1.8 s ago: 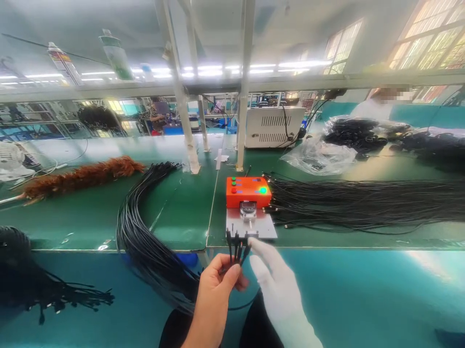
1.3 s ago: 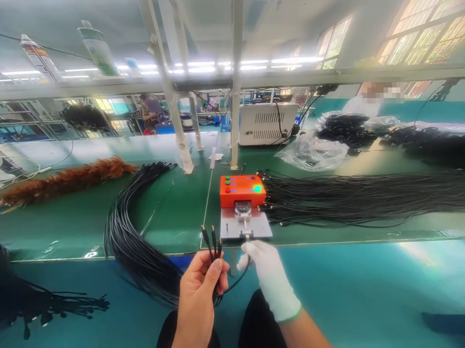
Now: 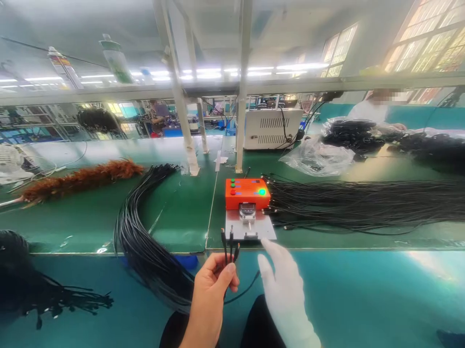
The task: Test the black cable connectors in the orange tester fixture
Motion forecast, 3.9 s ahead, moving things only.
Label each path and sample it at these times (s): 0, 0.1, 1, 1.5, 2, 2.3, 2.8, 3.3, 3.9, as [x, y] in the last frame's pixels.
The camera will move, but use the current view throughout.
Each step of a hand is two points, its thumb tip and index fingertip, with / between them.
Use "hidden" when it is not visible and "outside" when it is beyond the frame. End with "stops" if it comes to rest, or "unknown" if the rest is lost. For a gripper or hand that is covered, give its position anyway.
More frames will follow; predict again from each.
left hand: [234, 262]/[236, 261] [240, 264]/[240, 265] [232, 256]/[230, 257] [235, 259]/[233, 258] [235, 264]/[235, 264] [228, 260]/[227, 259] [233, 260]/[230, 259] [237, 264]/[234, 259] [237, 269]/[235, 273]
right hand: [260, 256]/[259, 240] [249, 258]/[243, 245] [247, 239]/[246, 253] [248, 248]/[246, 260] [254, 244]/[245, 251] [251, 241]/[246, 248] [251, 238]/[245, 244] [247, 262]/[243, 267] [252, 240]/[246, 252]

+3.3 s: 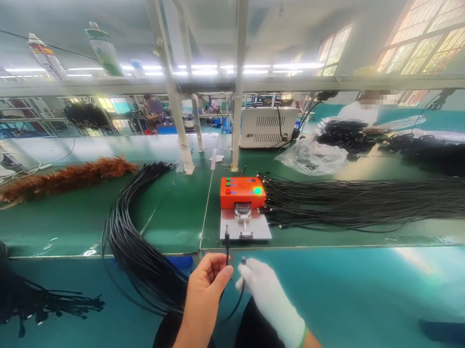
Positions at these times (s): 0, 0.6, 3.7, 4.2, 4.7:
bundle of black cables: [131, 251] [134, 250] [132, 241] [122, 216] [76, 234]
left hand: [232, 265]/[229, 260] [232, 270]/[230, 274] unknown
right hand: [242, 263]/[239, 268] [248, 241]/[241, 252] [123, 193]/[123, 192] [78, 254]/[109, 228] [114, 273]/[118, 237]

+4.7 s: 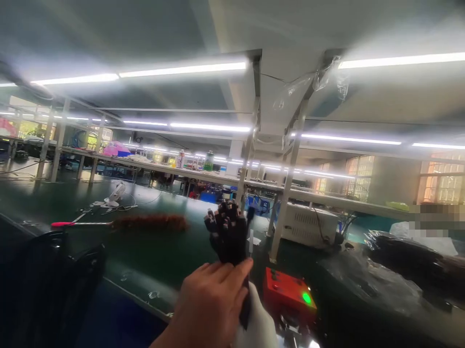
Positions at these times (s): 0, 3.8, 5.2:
bundle of black cables: [236, 271] [224, 326] [223, 327]
left hand: [241, 293]/[258, 273] outside outside
right hand: [233, 310]/[234, 284] outside outside

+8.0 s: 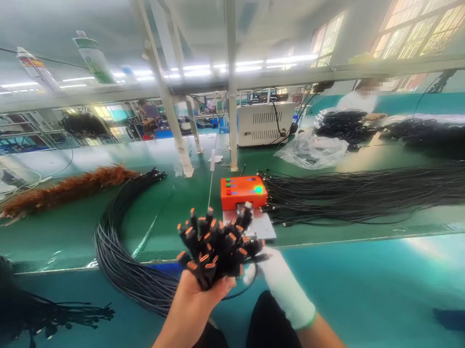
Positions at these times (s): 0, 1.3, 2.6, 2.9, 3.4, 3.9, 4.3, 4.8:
bundle of black cables: [124, 269] [132, 259] [117, 277] [127, 267] [132, 259] [127, 269] [113, 282] [110, 282]
left hand: [235, 270]/[233, 276] [229, 267]/[220, 253] [219, 258]/[219, 264] [220, 265]/[216, 259] [220, 264]/[218, 250] [225, 262]/[222, 249] [226, 274]/[225, 269] [220, 261]/[220, 261]
right hand: [254, 250]/[252, 257] [248, 237]/[243, 249] [262, 243]/[252, 247] [253, 246]/[245, 255] [250, 240]/[243, 249] [255, 247]/[248, 257] [256, 260]/[262, 274] [253, 249]/[246, 248]

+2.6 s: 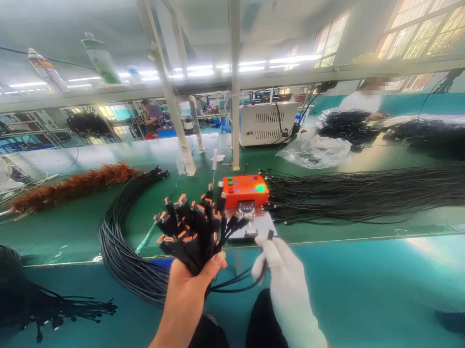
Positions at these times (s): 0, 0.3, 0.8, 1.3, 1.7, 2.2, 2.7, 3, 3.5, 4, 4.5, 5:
bundle of black cables: [125, 267] [135, 257] [139, 250] [134, 260] [122, 272] [119, 271] [137, 257] [141, 253] [139, 254] [123, 268] [129, 263] [135, 255]
left hand: [221, 252]/[221, 258] [223, 258]/[219, 252] [223, 258]/[221, 245] [228, 255]/[224, 244] [228, 267]/[227, 263] [222, 255]/[223, 255] [232, 255]/[230, 240] [238, 255]/[229, 227] [231, 256]/[229, 251] [235, 261]/[236, 258] [228, 266]/[222, 257] [235, 265]/[232, 270]
right hand: [263, 239]/[254, 243] [254, 243]/[247, 251] [252, 237]/[245, 246] [256, 243]/[250, 254] [257, 256]/[264, 269] [255, 245]/[248, 244] [250, 239]/[247, 249] [252, 237]/[248, 248] [249, 235]/[243, 244] [263, 249]/[264, 222] [253, 241]/[253, 258] [252, 240]/[252, 252]

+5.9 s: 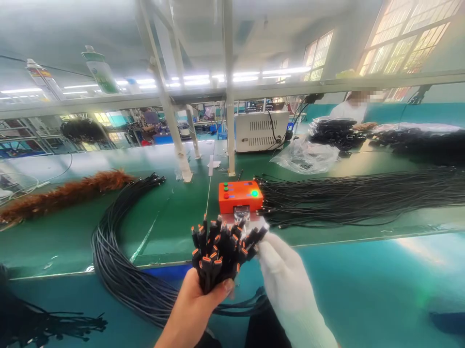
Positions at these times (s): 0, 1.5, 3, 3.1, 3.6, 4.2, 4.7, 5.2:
bundle of black cables: [120, 276] [132, 262] [135, 259] [135, 261] [124, 275] [130, 268] [134, 261] [129, 269]
left hand: [231, 276]/[231, 278] [219, 267]/[218, 257] [227, 265]/[223, 253] [228, 266]/[220, 248] [228, 268]/[225, 273] [226, 271]/[224, 265] [229, 268]/[225, 260] [231, 269]/[228, 260]
right hand: [262, 240]/[247, 234] [246, 248]/[247, 258] [245, 243]/[241, 248] [245, 243]/[242, 249] [262, 252]/[265, 261] [247, 249]/[242, 256] [246, 243]/[242, 248] [246, 242]/[242, 248]

